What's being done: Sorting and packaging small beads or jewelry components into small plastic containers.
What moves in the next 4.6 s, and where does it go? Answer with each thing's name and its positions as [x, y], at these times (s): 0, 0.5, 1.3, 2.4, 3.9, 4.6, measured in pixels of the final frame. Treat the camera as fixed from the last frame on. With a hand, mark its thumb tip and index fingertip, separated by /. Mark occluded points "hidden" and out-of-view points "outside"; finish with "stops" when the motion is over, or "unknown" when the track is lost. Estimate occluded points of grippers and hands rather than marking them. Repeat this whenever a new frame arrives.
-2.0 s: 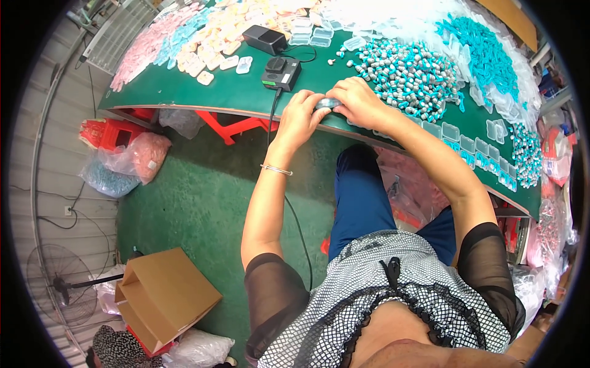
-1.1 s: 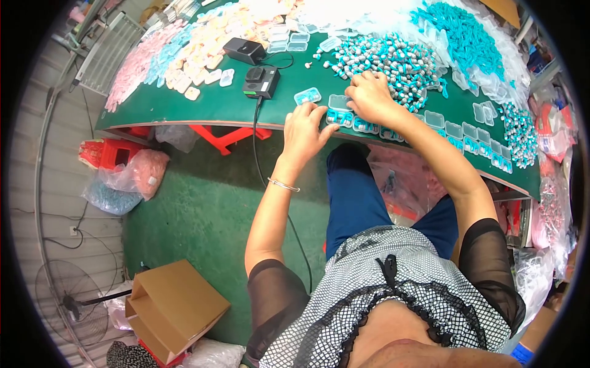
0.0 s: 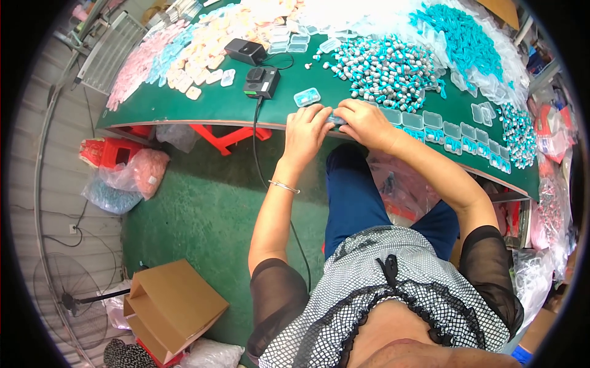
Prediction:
clear plastic case with teal pieces: [336, 119] [326, 115] [322, 107] stops
left hand: [330, 125]/[330, 108] [325, 122]/[321, 111] [355, 139]/[350, 121] [357, 127]/[351, 117] [349, 126]/[347, 106] [347, 133]/[352, 118]
right hand: [342, 125]/[336, 112] [334, 118]/[327, 108] [373, 113]/[369, 103] [371, 125]/[366, 112] [376, 122]/[368, 102] [368, 123]/[363, 116]

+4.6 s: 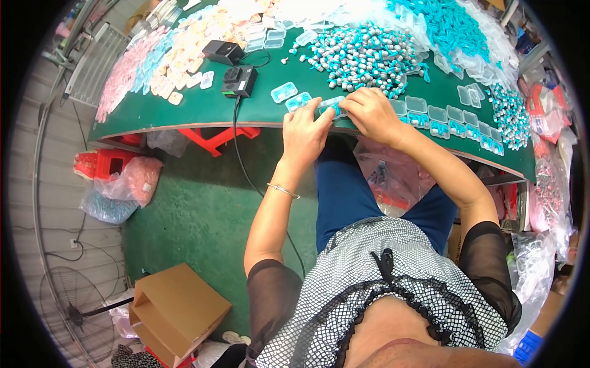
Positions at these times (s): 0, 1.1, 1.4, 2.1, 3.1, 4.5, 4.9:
clear plastic case with teal pieces: [367, 120] [367, 120] [367, 120] [367, 120] [363, 119] [348, 109] [348, 109]
left hand: [328, 125]/[331, 109] [326, 123]/[331, 113] [329, 118]/[327, 103] [323, 118]/[319, 105] [361, 136]/[357, 116] [392, 134]/[387, 112] [391, 131]/[384, 105]
right hand: [348, 113]/[342, 106] [354, 112]/[344, 97] [347, 113]/[338, 97] [352, 101]/[346, 91] [372, 110]/[371, 100] [402, 107]/[400, 101] [398, 110]/[399, 98]

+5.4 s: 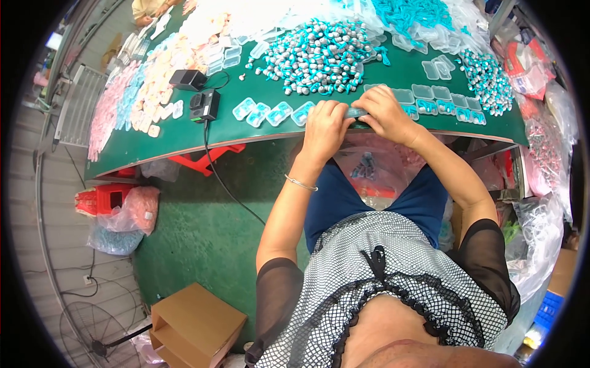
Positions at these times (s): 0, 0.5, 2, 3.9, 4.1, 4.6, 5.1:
clear plastic case with teal pieces: [356, 112] [333, 108] hidden [333, 110] stops
clear plastic case with teal pieces: [375, 88] [375, 88] [365, 105] [359, 105] stops
left hand: [352, 120]/[346, 106] [328, 120]/[324, 105] [356, 114]/[355, 100] [417, 119]/[416, 96] [420, 112]/[419, 88] [414, 112]/[410, 103] [418, 118]/[418, 99]
right hand: [362, 118]/[357, 105] [377, 92]/[372, 79] [384, 97]/[378, 84] [421, 92]/[421, 85] [425, 101]/[426, 93] [422, 112]/[420, 100] [442, 94]/[439, 86]

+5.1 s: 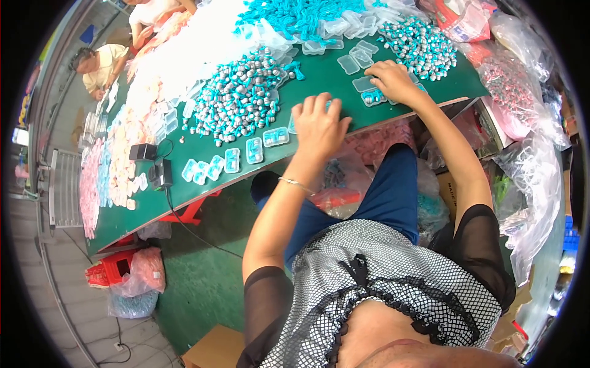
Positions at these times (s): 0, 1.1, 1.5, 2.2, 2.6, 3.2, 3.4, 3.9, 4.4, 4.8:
clear plastic case with teal pieces: [370, 91] [372, 94] [364, 95] [351, 91] [339, 94] stops
clear plastic case with teal pieces: [393, 85] [393, 85] [393, 85] [394, 88] [395, 90] [390, 95] [392, 96] [380, 101] [361, 102] [361, 102]
clear plastic case with teal pieces: [419, 87] [419, 87] [419, 87] [419, 87] hidden hidden hidden hidden [412, 86] [403, 91]
left hand: [347, 120]/[339, 102] [368, 102]/[362, 94] [359, 105]/[355, 91] [345, 102]/[342, 94] [392, 107]/[385, 84] [389, 106]/[377, 78] [386, 108]/[382, 89] [371, 113]/[371, 102] [410, 109]/[402, 88] [398, 109]/[392, 96]
right hand: [373, 81]/[367, 75] [377, 100]/[370, 85] [370, 102]/[361, 88] [368, 97]/[360, 81] [400, 82]/[395, 73] [389, 93]/[387, 82] [394, 104]/[390, 89] [388, 103]/[383, 93] [421, 86]/[417, 82] [406, 83]/[402, 76]

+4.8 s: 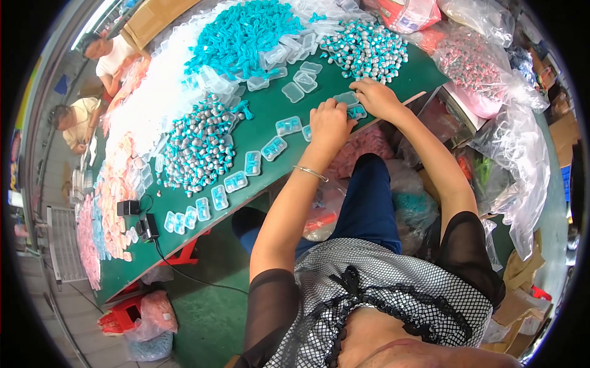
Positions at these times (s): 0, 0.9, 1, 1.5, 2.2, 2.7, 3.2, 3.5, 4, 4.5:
left hand: [353, 124]/[345, 112] [342, 122]/[344, 114] [343, 122]/[345, 114] [345, 118]/[343, 110] [343, 115]/[343, 108] [350, 127]/[345, 109] stops
right hand: [357, 94]/[353, 88] [364, 116]/[354, 109] [364, 117]/[354, 109] [364, 116]/[355, 108] [364, 115]/[355, 107] [358, 98]/[351, 92] [363, 113]/[353, 109] [361, 118]/[351, 111] [361, 115]/[351, 108] [357, 98]/[353, 90]

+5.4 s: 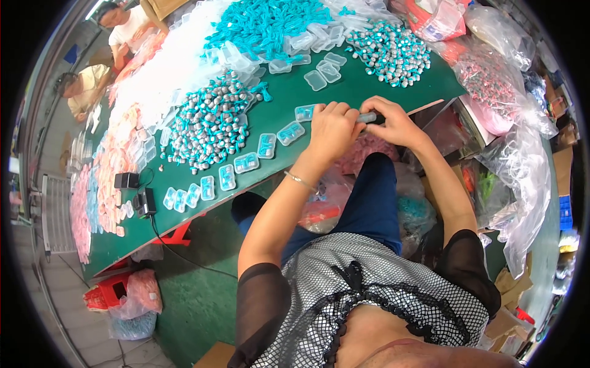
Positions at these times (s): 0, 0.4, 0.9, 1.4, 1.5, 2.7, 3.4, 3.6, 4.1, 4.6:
clear plastic case with teal pieces: [290, 133] [290, 133] [265, 144] [245, 160] [244, 161] [278, 204] hidden hidden hidden hidden
clear plastic case with teal pieces: [305, 112] [305, 112] [298, 112] [292, 117] [285, 124] hidden hidden hidden hidden hidden
clear plastic case with teal pieces: [328, 122] [330, 121] [314, 108] [309, 112] [304, 119] hidden hidden hidden hidden hidden
clear plastic case with teal pieces: [367, 118] [337, 114] [314, 102] [309, 106] [305, 113] hidden hidden hidden hidden hidden
left hand: [361, 126]/[356, 116] [305, 137]/[295, 115] [280, 149]/[268, 128] [266, 159]/[255, 137] [264, 161]/[253, 138] [292, 209]/[285, 189] [325, 179]/[320, 178] [298, 184]/[301, 179] [198, 217]/[183, 207] [193, 202]/[181, 185]
right hand: [367, 124]/[367, 113] [335, 128]/[332, 105] [313, 116]/[307, 96] [309, 121]/[302, 102] [302, 130]/[296, 110] [322, 170]/[318, 168] [342, 180]/[340, 179] [341, 183]/[338, 181] [245, 183]/[225, 179] [242, 178]/[219, 176]

